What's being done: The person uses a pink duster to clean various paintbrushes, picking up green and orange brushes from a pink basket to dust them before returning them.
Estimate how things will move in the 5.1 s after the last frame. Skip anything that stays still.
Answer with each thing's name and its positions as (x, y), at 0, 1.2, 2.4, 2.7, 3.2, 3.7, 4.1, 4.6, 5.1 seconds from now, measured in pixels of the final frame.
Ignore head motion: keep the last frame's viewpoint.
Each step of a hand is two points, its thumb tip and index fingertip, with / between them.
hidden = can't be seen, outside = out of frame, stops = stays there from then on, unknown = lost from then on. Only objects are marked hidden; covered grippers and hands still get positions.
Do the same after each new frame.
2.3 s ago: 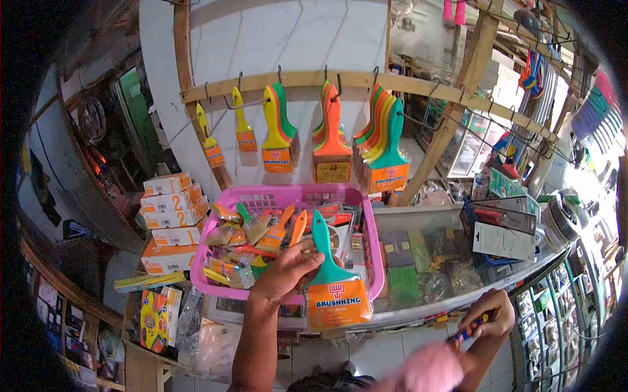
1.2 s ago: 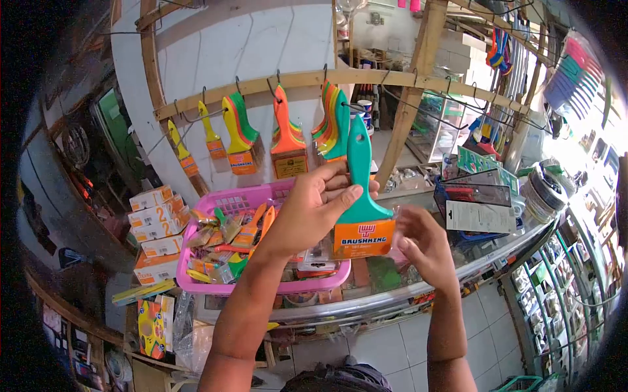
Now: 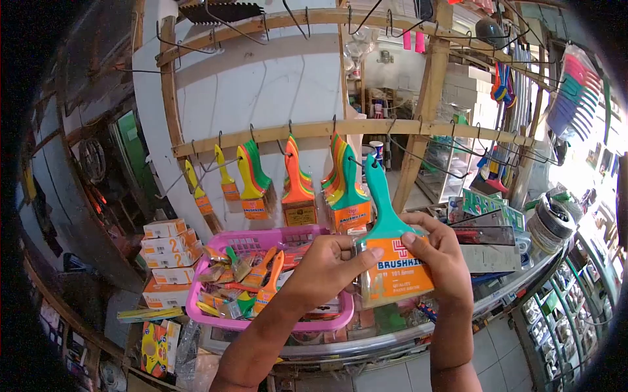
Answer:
wide green-handled paintbrush: (390, 233) (354, 199) stops
pink feather duster: (360, 283) (360, 283) (360, 283) (384, 287) (416, 265) (296, 300) (266, 317) (295, 292) (279, 284)
orange-handled paintbrush: (259, 270) (259, 270) (262, 273) (247, 265) (228, 275) (242, 282) (244, 280) (265, 301) (257, 293)
left hand: (379, 255)/(377, 256) (238, 301)/(241, 291) (269, 264)/(258, 265) (253, 253)/(252, 255) (225, 266)/(233, 255) (250, 285)/(261, 272) (235, 283)/(257, 266) (237, 290)/(265, 274) (240, 292)/(264, 277)
right hand: (404, 235)/(395, 225) (377, 286)/(379, 288) (403, 285)/(406, 285) (424, 315)/(431, 304) (416, 334)/(420, 326) (343, 361)/(347, 346) (340, 369)/(334, 353) (360, 357)/(354, 339) (341, 351)/(338, 332)

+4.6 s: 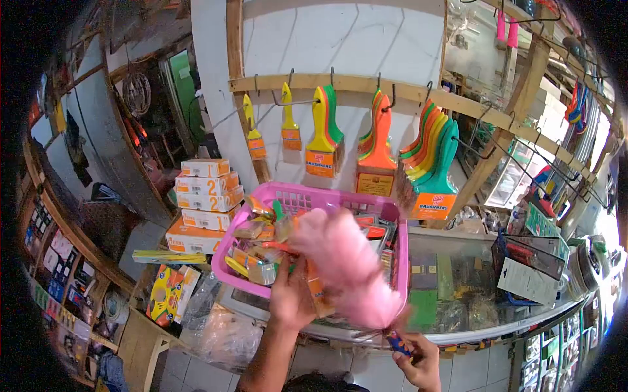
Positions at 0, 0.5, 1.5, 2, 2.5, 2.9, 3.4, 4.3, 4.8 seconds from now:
pink feather duster: (351, 274) (336, 262) (299, 290) (328, 274) (295, 310) (290, 300) (321, 266) (314, 285) (301, 291)
orange-handled paintbrush: (314, 279) (310, 267) (302, 244) (312, 292) (311, 267) (318, 266) (318, 291) (302, 265) (292, 249)
left hand: (280, 257)/(319, 245) (282, 259)/(316, 247) (289, 259)/(320, 242) (283, 258)/(311, 248) (289, 273)/(317, 251) (297, 247)/(326, 236) (293, 254)/(322, 244) (283, 261)/(318, 243) (279, 260)/(309, 243)
right hand: (395, 359)/(396, 339) (380, 350)/(383, 329) (374, 358)/(379, 342) (380, 358)/(390, 340) (379, 370)/(390, 348) (380, 360)/(387, 347) (381, 353)/(390, 335) (383, 354)/(389, 334) (384, 346)/(385, 327)

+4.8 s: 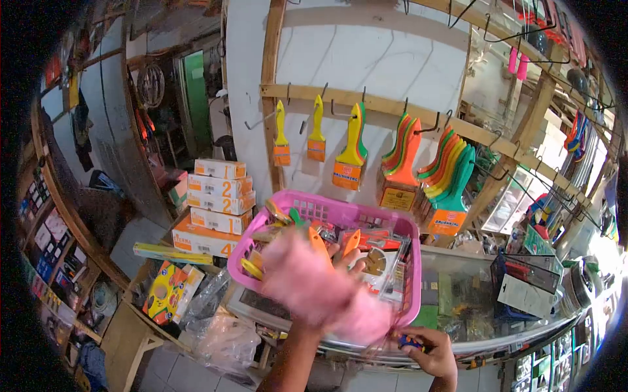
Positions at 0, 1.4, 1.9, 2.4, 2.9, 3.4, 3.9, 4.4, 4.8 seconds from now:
pink feather duster: (329, 294) (373, 278) (362, 281) (336, 308) (374, 279) (397, 267) (327, 316) (383, 271) (350, 295)
orange-handled paintbrush: (322, 253) (337, 288) (333, 273) (328, 257) (339, 290) (340, 282) (334, 274) (338, 286) (337, 293)
left hand: (309, 263)/(339, 248) (321, 267)/(343, 256) (320, 262)/(344, 254) (313, 257)/(343, 242) (317, 266)/(342, 247) (319, 259)/(344, 251) (322, 258)/(345, 248) (325, 265)/(338, 256) (328, 263)/(349, 253)
right hand: (402, 348)/(402, 331) (415, 354)/(421, 338) (416, 352)/(421, 339) (407, 361)/(412, 345) (421, 351)/(426, 341) (421, 358)/(419, 343) (404, 369)/(404, 354) (423, 350)/(417, 343) (409, 365)/(409, 349)

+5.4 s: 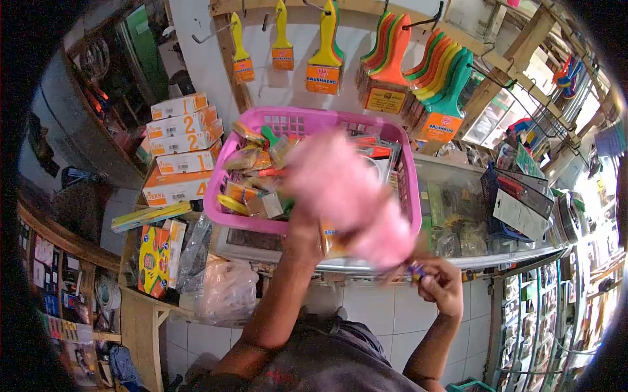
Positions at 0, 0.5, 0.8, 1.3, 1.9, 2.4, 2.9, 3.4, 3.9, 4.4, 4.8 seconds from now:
pink feather duster: (353, 204) (344, 218) (347, 210) (336, 249) (399, 191) (361, 281) (352, 279) (366, 233) (384, 204) (348, 230) (336, 197)
orange-handled paintbrush: (332, 227) (327, 165) (328, 178) (328, 202) (331, 212) (332, 203) (331, 199) (321, 176) (336, 212) (319, 164) (310, 157)
left hand: (317, 183)/(337, 169) (315, 183)/(336, 168) (308, 189)/(338, 168) (312, 185)/(340, 166) (320, 188)/(339, 181) (316, 179)/(341, 166) (313, 179)/(342, 162) (315, 182)/(339, 163) (315, 186)/(334, 168) (307, 185)/(336, 163) (301, 190)/(323, 169)
right hand: (424, 279)/(419, 265) (426, 286)/(422, 270) (422, 284)/(417, 269) (421, 287)/(416, 272) (451, 277)/(449, 266) (443, 290)/(439, 277) (435, 298)/(431, 281) (441, 287)/(436, 275) (441, 279)/(436, 268) (433, 270)/(427, 259) (412, 275)/(410, 260)

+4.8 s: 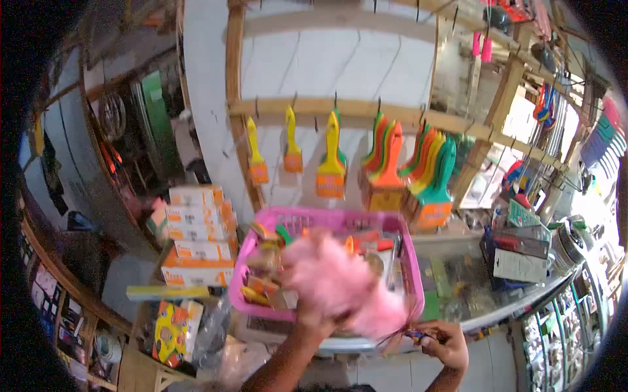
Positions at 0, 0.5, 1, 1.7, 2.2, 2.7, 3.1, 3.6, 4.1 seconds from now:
pink feather duster: (348, 289) (328, 304) (352, 272) (319, 339) (325, 306) (361, 276) (328, 300) (334, 297) (342, 293)
orange-handled paintbrush: (325, 260) (315, 253) (330, 295) (329, 286) (315, 258) (329, 290) hidden hidden hidden
left hand: (320, 288)/(337, 268) (312, 280)/(331, 259) (313, 268)/(333, 254) (314, 268)/(339, 258) (307, 270)/(331, 255) (309, 267)/(331, 256) (298, 272)/(321, 257) (292, 270)/(315, 256) (306, 284)/(318, 266)
right hand: (419, 344)/(416, 332) (400, 353)/(397, 341) (403, 344)/(404, 332) (401, 357)/(397, 342) (405, 351)/(401, 340) (415, 340)/(414, 329) stops

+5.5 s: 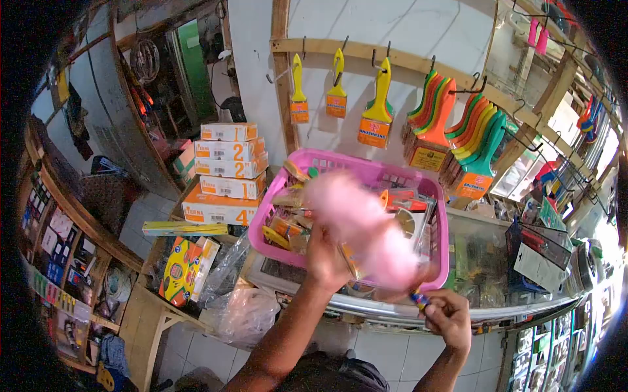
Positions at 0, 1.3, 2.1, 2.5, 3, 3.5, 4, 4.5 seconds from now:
pink feather duster: (365, 233) (354, 250) (356, 274) (397, 241) (373, 258) (368, 275) (359, 281) (386, 234)
orange-handled paintbrush: (347, 255) hidden (349, 217) (355, 245) (342, 199) (345, 212) (356, 227) (356, 245)
left hand: (321, 213)/(351, 200) (324, 213)/(357, 202) (337, 220)/(363, 207) (351, 234)/(375, 219) (327, 216)/(358, 205) (334, 213)/(365, 203) (338, 215)/(363, 203) (344, 220)/(360, 210)
right hand: (429, 307)/(427, 295) (435, 313)/(428, 307) (443, 317)/(435, 308) (448, 312)/(445, 301) (448, 313)/(445, 300) (446, 320)/(441, 311) (438, 326)/(433, 323) (432, 308)/(429, 297)

